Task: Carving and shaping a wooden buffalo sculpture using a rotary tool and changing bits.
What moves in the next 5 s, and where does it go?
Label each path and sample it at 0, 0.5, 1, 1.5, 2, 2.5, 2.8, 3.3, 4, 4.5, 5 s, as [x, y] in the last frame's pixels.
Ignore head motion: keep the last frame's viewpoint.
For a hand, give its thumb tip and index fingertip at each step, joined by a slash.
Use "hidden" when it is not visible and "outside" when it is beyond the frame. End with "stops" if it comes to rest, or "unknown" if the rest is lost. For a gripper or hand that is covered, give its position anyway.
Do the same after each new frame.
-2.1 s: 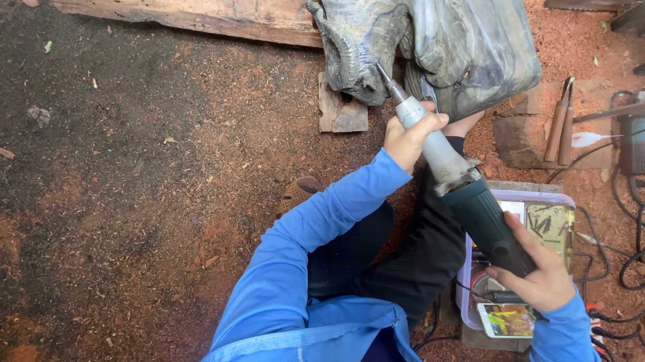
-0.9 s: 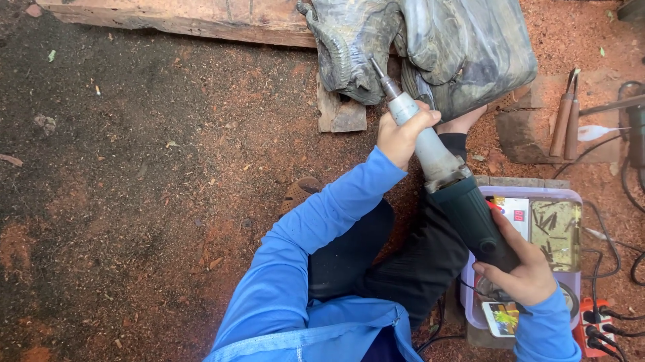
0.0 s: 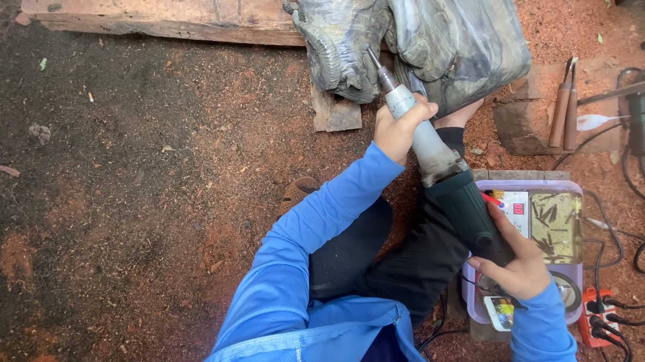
large green and silver die grinder: [446, 177] [444, 178] [437, 175] [442, 175] [436, 174] [434, 177] [435, 177] [428, 171] [426, 169] [424, 183] [416, 171]
left hand: [427, 109]/[425, 103] [424, 109]/[422, 102] [434, 105]/[423, 97] [440, 105]/[432, 97] [436, 105]/[426, 93] [438, 108]/[428, 98] [440, 111]/[430, 104] [423, 99]/[419, 96] [426, 95]/[421, 90] [430, 118]/[431, 118] [418, 120]/[424, 118]
right hand: [476, 267]/[493, 208] [470, 267]/[485, 210] [456, 261]/[482, 207] [456, 263]/[482, 211] [452, 261]/[478, 209] [447, 262]/[476, 211] [443, 264]/[472, 214] [444, 259]/[471, 207] [438, 257]/[468, 206] [423, 274]/[453, 219] [421, 267]/[448, 210]

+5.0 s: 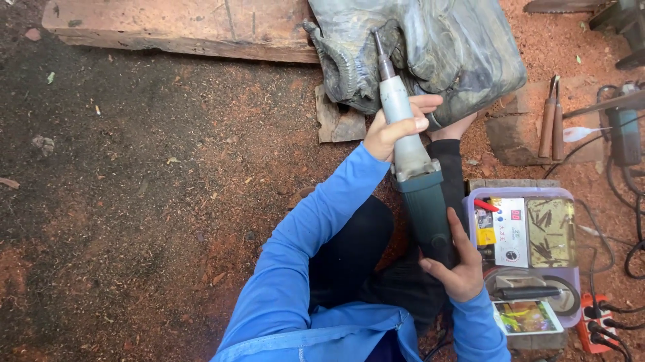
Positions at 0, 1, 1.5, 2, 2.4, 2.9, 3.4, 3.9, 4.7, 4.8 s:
large green and silver die grinder: [417, 174] [415, 166] [411, 170] [410, 170] [403, 169] [409, 169] stops
left hand: [418, 126]/[423, 124] [413, 115]/[424, 100] [412, 119]/[421, 104] [417, 119]/[419, 105] [406, 119]/[410, 108] [415, 122]/[416, 108] [415, 123]/[413, 112] [410, 122]/[413, 106] stops
right hand: [426, 267]/[449, 211] [424, 261]/[448, 203] [418, 261]/[441, 204] [409, 259]/[436, 206] [408, 258]/[429, 206] [410, 257]/[431, 207] [409, 257]/[430, 208] [412, 260]/[431, 209] stops

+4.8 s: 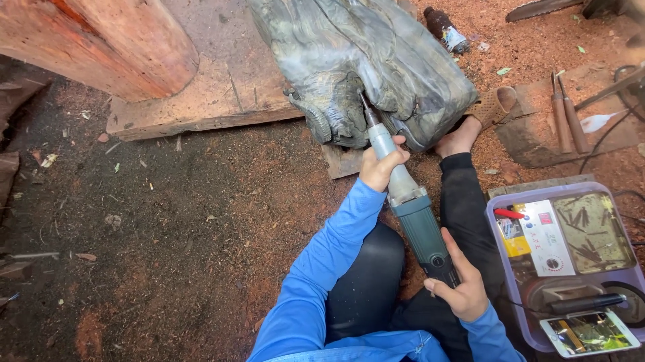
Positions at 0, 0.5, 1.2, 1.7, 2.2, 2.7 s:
large green and silver die grinder: [409, 200] [433, 243] [313, 259] [261, 246] [259, 249] [255, 247]
left hand: [399, 156]/[402, 141] [424, 206]/[433, 206] [289, 225]/[292, 215] [218, 236]/[218, 231] [216, 237]/[219, 230] [221, 230]/[222, 236]
right hand: [433, 286]/[443, 232] [456, 331]/[464, 272] [378, 326]/[355, 274] [439, 275]/[446, 246] [446, 264]/[430, 239] [308, 256]/[312, 224]

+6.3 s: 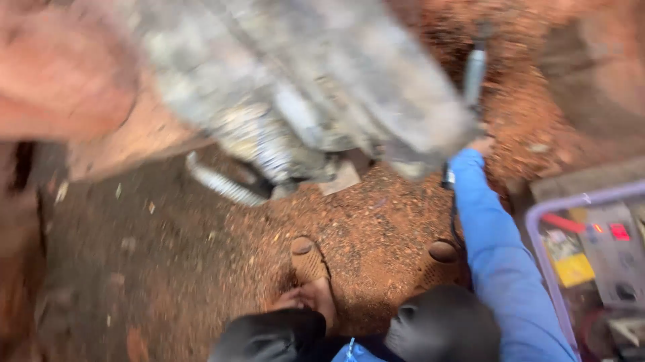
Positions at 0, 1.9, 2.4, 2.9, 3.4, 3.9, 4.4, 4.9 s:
large green and silver die grinder: [472, 101] [489, 156] stops
slim black rotary handpiece: hidden hidden [453, 313] [329, 354] outside outside outside [358, 349]
thin dark carving bit: hidden hidden hidden [314, 312] [341, 303] [392, 319] hidden hidden
left hand: [297, 353]/[310, 338] [366, 337]/[362, 327] outside/[426, 315] [370, 361]/[337, 359] [367, 356]/[378, 340] [375, 342]/[398, 309] [371, 317]/[370, 319] [361, 302]/[368, 304]

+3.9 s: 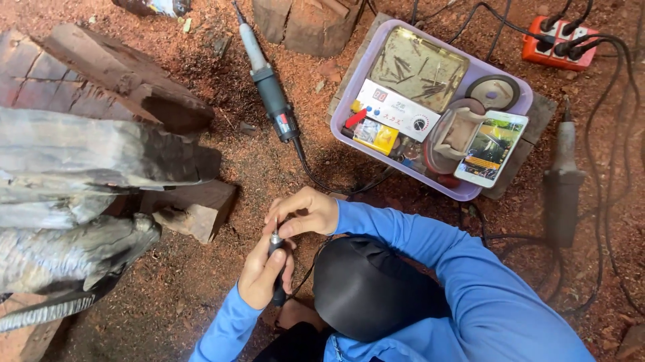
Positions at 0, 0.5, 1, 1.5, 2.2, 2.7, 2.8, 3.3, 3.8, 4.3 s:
slim black rotary handpiece: [277, 266] [286, 270] [277, 267] [258, 257] [234, 271] [237, 268] [238, 268] [238, 264] [231, 283] [225, 278]
pointed metal burr bit: hidden hidden hidden hidden [210, 246] [215, 249] [215, 250] [221, 245] [204, 249] [182, 259]
left hand: [279, 251]/[285, 221] [294, 250]/[299, 253] [277, 246]/[288, 244] [261, 258]/[274, 248] [229, 276]/[249, 260] [233, 273]/[254, 260] [235, 272]/[255, 260] [235, 268]/[255, 259] [213, 272]/[231, 252] [177, 286]/[180, 256]
right hand: [286, 235]/[274, 228] [367, 107]/[365, 105] [446, 66]/[458, 65] [418, 87]/[419, 79] [210, 233]/[207, 234] [216, 239]/[218, 242] [217, 242]/[219, 245] [219, 236]/[223, 238] [225, 260]/[202, 245] [256, 289]/[249, 287]

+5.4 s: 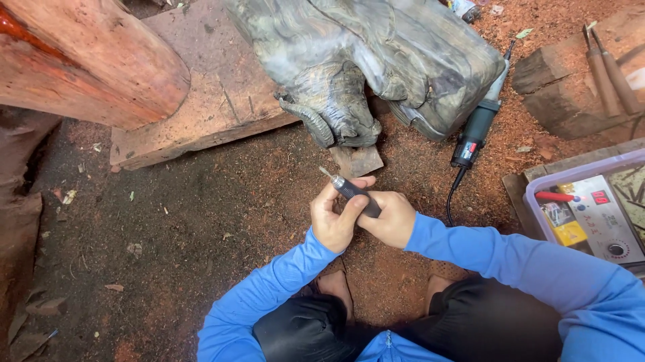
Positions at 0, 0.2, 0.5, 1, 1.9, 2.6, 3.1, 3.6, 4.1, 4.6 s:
slim black rotary handpiece: [357, 197] [356, 197] [352, 196] [96, 227] [228, 212] [333, 220] [372, 215] [383, 215] [390, 205] [400, 171]
pointed metal burr bit: [326, 173] [325, 173] [319, 171] hidden hidden [342, 172] [388, 161] [393, 165] [399, 155] [368, 131]
left hand: [372, 198]/[365, 181] [361, 202]/[366, 179] [352, 195]/[357, 179] [46, 235]/[56, 212] [209, 211]/[220, 189] [333, 199]/[351, 207] [374, 188]/[389, 198] [383, 190]/[398, 199] [395, 185]/[407, 188] [390, 153]/[403, 155]
right hand: [358, 215]/[366, 218] [352, 216]/[365, 223] [350, 221]/[357, 218] [418, 241]/[411, 237] [591, 244]/[594, 227] [618, 249]/[633, 235] [616, 230]/[632, 242] [606, 246]/[636, 253] [600, 229]/[617, 223] [401, 191]/[398, 149]

